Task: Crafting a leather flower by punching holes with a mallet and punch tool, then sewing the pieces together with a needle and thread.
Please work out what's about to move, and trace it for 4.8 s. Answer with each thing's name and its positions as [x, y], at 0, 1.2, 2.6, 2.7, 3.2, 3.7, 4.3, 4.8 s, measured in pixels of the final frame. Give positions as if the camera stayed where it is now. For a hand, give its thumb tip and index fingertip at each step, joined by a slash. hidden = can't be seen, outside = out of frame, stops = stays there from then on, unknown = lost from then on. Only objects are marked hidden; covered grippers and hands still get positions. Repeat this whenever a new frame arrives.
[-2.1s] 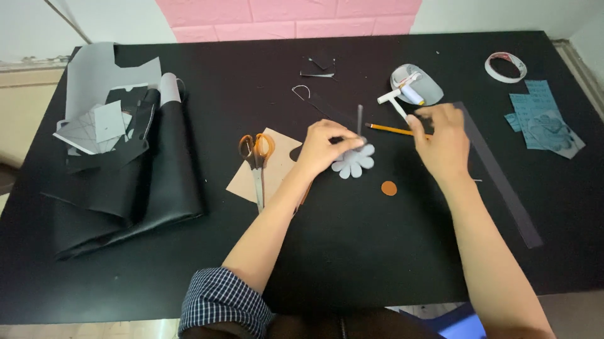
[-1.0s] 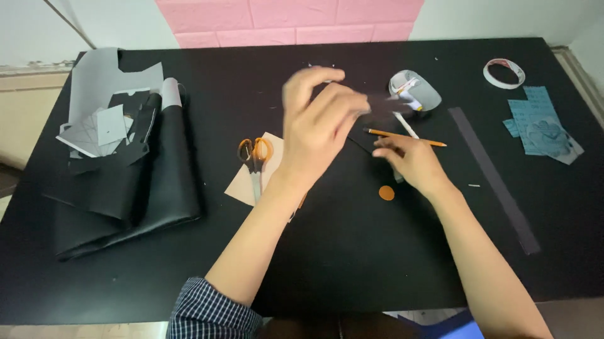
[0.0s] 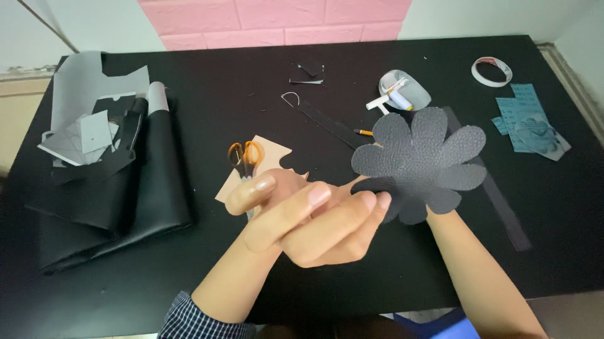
gray leather flower cutout: [419, 165] [312, 148] [346, 167] [345, 169] [341, 173] [349, 195] [344, 198] [343, 197]
small orange leather disc: hidden [379, 194] [348, 170] [348, 172] [341, 176] [346, 195] stops
sewing needle: hidden hidden hidden hidden hidden hidden [287, 106] [314, 146]
short white thread scrap: [291, 97] [291, 97] [291, 97] [291, 97] [291, 97] [291, 97] [283, 100] [318, 135]
left hand: [372, 199]/[378, 203] [317, 152]/[308, 153] [343, 177]/[342, 170] [345, 181]/[344, 175] [341, 174]/[342, 168] [342, 194]/[341, 173] [331, 182]/[331, 160] [307, 161]/[298, 138]
right hand: [364, 168]/[376, 171] [386, 205]/[384, 186] [344, 173]/[349, 179] [344, 176]/[351, 181] [351, 173]/[363, 183] [339, 121]/[341, 139] [284, 97]/[286, 97] [321, 124]/[321, 121]

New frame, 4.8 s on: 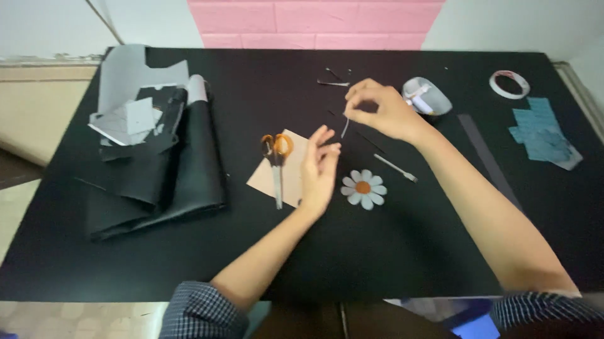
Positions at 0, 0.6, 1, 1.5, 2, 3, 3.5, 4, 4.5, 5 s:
sewing needle: [343, 133] [364, 159] [354, 150] [348, 148] [347, 145] [346, 149] [352, 156] [355, 160] [346, 156] [340, 153]
white thread spool with yellow ends: [422, 105] [422, 105] [422, 105] [422, 105] [422, 105] [432, 68] [379, 124] [389, 131] [451, 106] [492, 96]
short white thread scrap: [345, 124] [369, 157] [374, 143] [452, 100] hidden hidden hidden hidden hidden hidden
long white thread: hidden hidden hidden hidden hidden hidden [360, 139] [358, 142] [390, 125] [408, 119]
left hand: [333, 149]/[325, 128] [363, 164]/[365, 160] [350, 156]/[355, 154] [346, 154]/[349, 150] [345, 153]/[349, 148] [345, 149]/[346, 147] [351, 149]/[353, 146] [354, 156]/[357, 152] [345, 147]/[346, 142] [338, 143]/[340, 138]
right hand: [349, 114]/[348, 112] [373, 156]/[373, 154] [395, 139]/[397, 140] [465, 76]/[461, 81] [439, 76]/[445, 80] [431, 80]/[440, 64] [383, 127]/[381, 128] [392, 131]/[389, 127] [468, 94]/[456, 95] [511, 95]/[502, 96]

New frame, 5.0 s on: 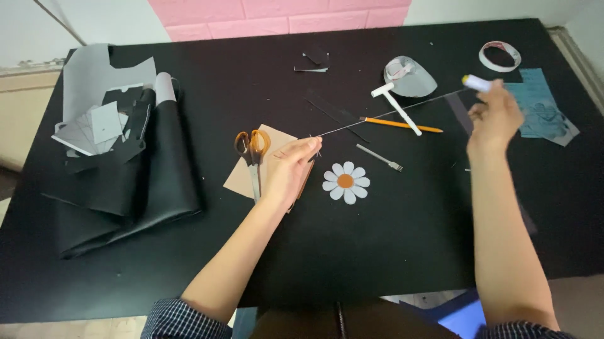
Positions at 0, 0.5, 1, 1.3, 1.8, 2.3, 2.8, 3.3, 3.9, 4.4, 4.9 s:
sewing needle: [317, 153] [318, 142] [325, 157] [326, 150] [328, 146] [348, 134] [394, 100] [385, 102] [381, 102] stops
white thread spool with yellow ends: [478, 84] [405, 86] [403, 82] stops
long white thread: [389, 113] [360, 143] [331, 149] [333, 151] [397, 110] [350, 127] [398, 95] [399, 81] [403, 85] stops
left hand: [314, 142]/[316, 137] [321, 150]/[324, 145] [327, 157]/[329, 152] [330, 156]/[331, 150] [326, 149]/[326, 139] [351, 140]/[351, 126] [391, 117]/[396, 97] [382, 117]/[385, 99] [375, 110]/[379, 100] [375, 110]/[375, 104] [371, 108]/[375, 101]
right hand: [499, 81]/[491, 83] [400, 94]/[404, 85] [335, 156]/[328, 151] [342, 151]/[338, 147] [345, 135]/[345, 126] [351, 129]/[352, 123] [399, 92]/[405, 93] [392, 100]/[394, 104] [386, 106]/[395, 98] [382, 109]/[396, 103] [379, 110]/[394, 103]

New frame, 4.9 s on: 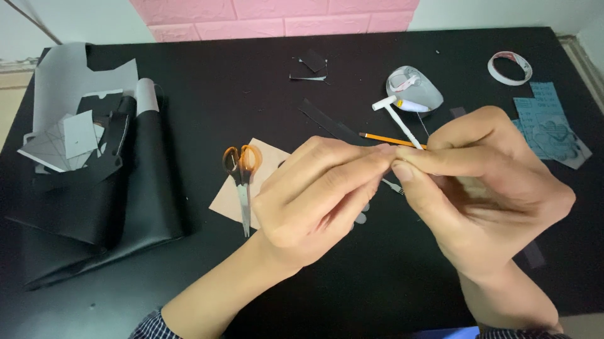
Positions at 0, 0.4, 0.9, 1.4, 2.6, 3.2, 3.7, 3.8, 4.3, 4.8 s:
sewing needle: [393, 158] [394, 157] [400, 153] [395, 143] [316, 95] [280, 83] [257, 77] [249, 72] [248, 68] [208, 56]
white thread spool with yellow ends: [412, 105] [412, 105] [412, 105] [412, 105] [412, 105] [406, 99] [404, 96] [402, 99] [400, 101] [427, 77]
long white thread: [422, 125] [423, 125] [414, 125] [414, 137] [342, 115] [351, 107] [334, 114] [332, 112] [331, 116] [326, 107]
small white mallet: [399, 122] [399, 122] [399, 122] [399, 122] hidden [379, 105] [397, 111] [400, 114] [401, 121] [401, 121]
left hand: [380, 160]/[386, 155] [384, 163]/[388, 156] [382, 155]/[394, 156] [363, 146]/[384, 144] [316, 101]/[317, 110] [292, 89]/[294, 92] [264, 85]/[268, 89] [257, 82]/[259, 86] [256, 82]/[260, 86] [217, 69]/[234, 82]
right hand: [388, 155]/[409, 153] [392, 155]/[411, 149] [403, 152]/[407, 148] [439, 122]/[427, 135] [351, 136]/[339, 140] [377, 103]/[379, 107] [399, 108]/[400, 101] [408, 102]/[403, 99] [402, 107]/[411, 111] [436, 74]/[425, 95]

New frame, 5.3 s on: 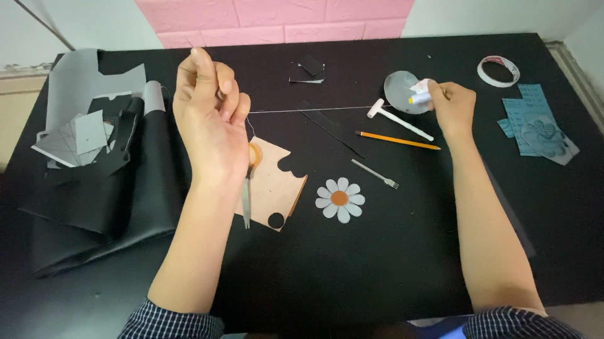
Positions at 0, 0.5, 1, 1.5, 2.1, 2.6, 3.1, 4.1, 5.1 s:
sewing needle: [192, 47] [198, 45] [115, 29] [55, 33] outside outside outside hidden [38, 25]
white thread spool with yellow ends: [421, 98] [424, 113] [467, 81] [425, 91] [404, 104] stops
orange-handled scissors: [247, 179] [247, 179] [247, 179] [247, 179] [247, 179] [242, 185] [310, 196] [428, 139] [390, 140]
long white thread: [311, 109] [320, 117] [275, 75] [250, 112] [228, 141] [208, 150] [219, 118] [223, 121] [182, 178]
left hand: [197, 54]/[213, 73] [203, 53]/[222, 76] [121, 41]/[147, 53] outside/[37, 94] outside/[34, 94] outside/[29, 60] outside outside [43, 43]/[79, 47]
right hand: [431, 84]/[426, 92] [432, 94]/[432, 92] [480, 61]/[477, 78] [433, 86]/[438, 83] [339, 129]/[339, 133] [245, 160]/[247, 165] [327, 199]/[329, 197] [435, 130]/[439, 161] [401, 156]/[408, 157]

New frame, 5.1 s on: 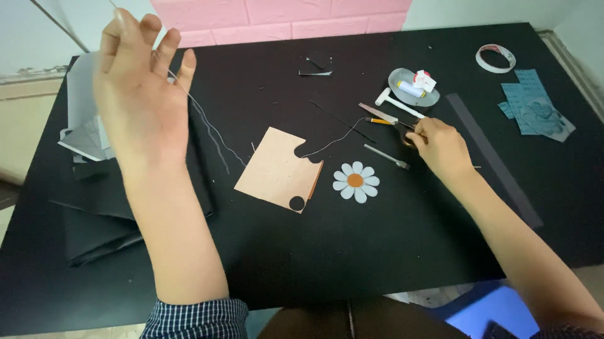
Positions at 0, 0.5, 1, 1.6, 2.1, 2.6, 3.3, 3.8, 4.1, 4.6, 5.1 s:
sewing needle: [114, 6] [113, 5] hidden hidden hidden hidden [213, 66] [269, 109] hidden hidden hidden
long white thread: [226, 148] [223, 136] [220, 132] [202, 133] [204, 147] [213, 118] [233, 144] [311, 142] [347, 125] [346, 141] [347, 153]
left hand: [120, 21]/[142, 28] [117, 22]/[139, 27] [120, 20]/[139, 23] [17, 37]/[30, 4] [25, 26]/[45, 19] [134, 50]/[137, 56] [211, 73]/[205, 75] [263, 111]/[267, 108] [347, 118]/[348, 128] [338, 144]/[340, 163] [342, 146]/[343, 167]
right hand: [409, 138]/[415, 139] [266, 201]/[260, 188] [235, 172]/[233, 170] [288, 189]/[289, 192] [297, 167]/[294, 166] [320, 149]/[319, 147] [313, 149]/[314, 147] [329, 137]/[332, 137] [348, 124]/[350, 126] [361, 139]/[357, 130] [350, 150]/[346, 157]

